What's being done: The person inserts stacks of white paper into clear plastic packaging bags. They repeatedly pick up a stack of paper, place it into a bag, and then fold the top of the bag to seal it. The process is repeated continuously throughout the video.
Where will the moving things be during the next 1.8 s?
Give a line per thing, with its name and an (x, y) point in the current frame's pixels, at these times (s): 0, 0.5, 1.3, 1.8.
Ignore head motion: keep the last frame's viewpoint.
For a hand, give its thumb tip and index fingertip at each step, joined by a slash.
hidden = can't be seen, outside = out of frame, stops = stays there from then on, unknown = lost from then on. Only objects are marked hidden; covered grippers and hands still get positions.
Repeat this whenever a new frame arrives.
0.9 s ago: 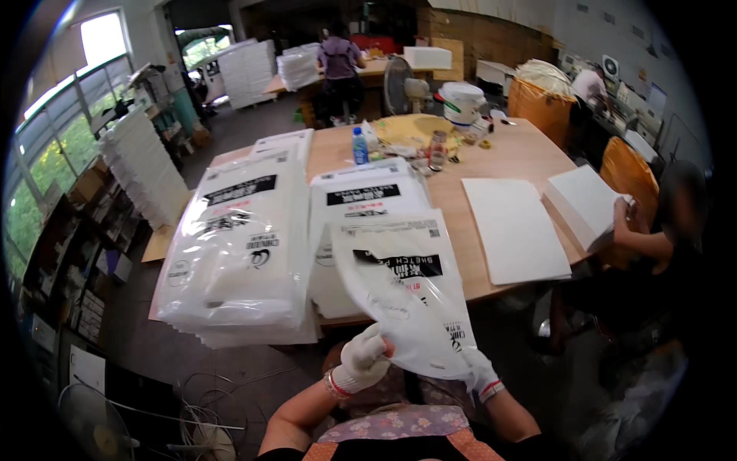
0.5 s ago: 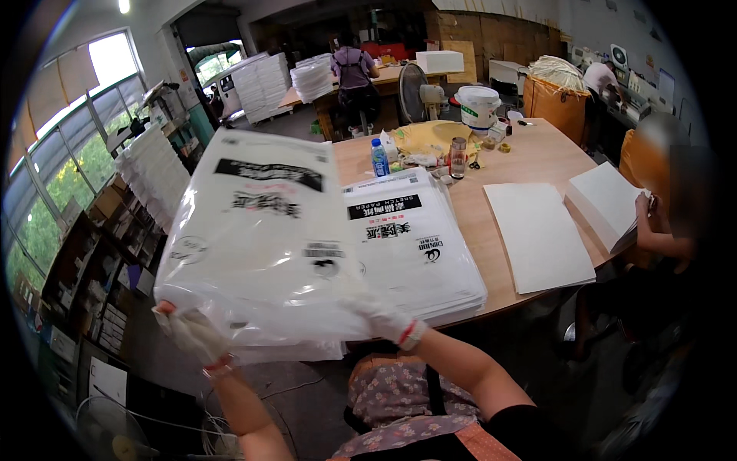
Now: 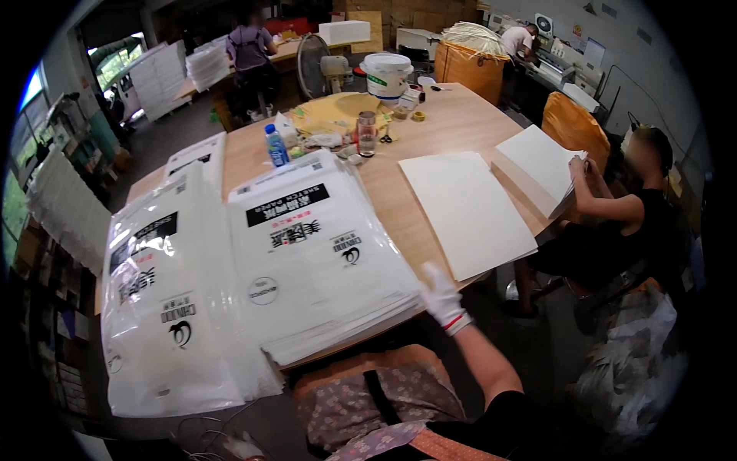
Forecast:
thin stack of white paper: (466, 211) (479, 214) (460, 295) (462, 285)
left hand: (227, 432)/(224, 430) (323, 381)/(320, 378) (455, 367)/(451, 335) (341, 292)/(337, 289)
right hand: (416, 287)/(428, 265) (474, 262)/(480, 249) (461, 328)/(459, 323) (491, 345)/(491, 334)

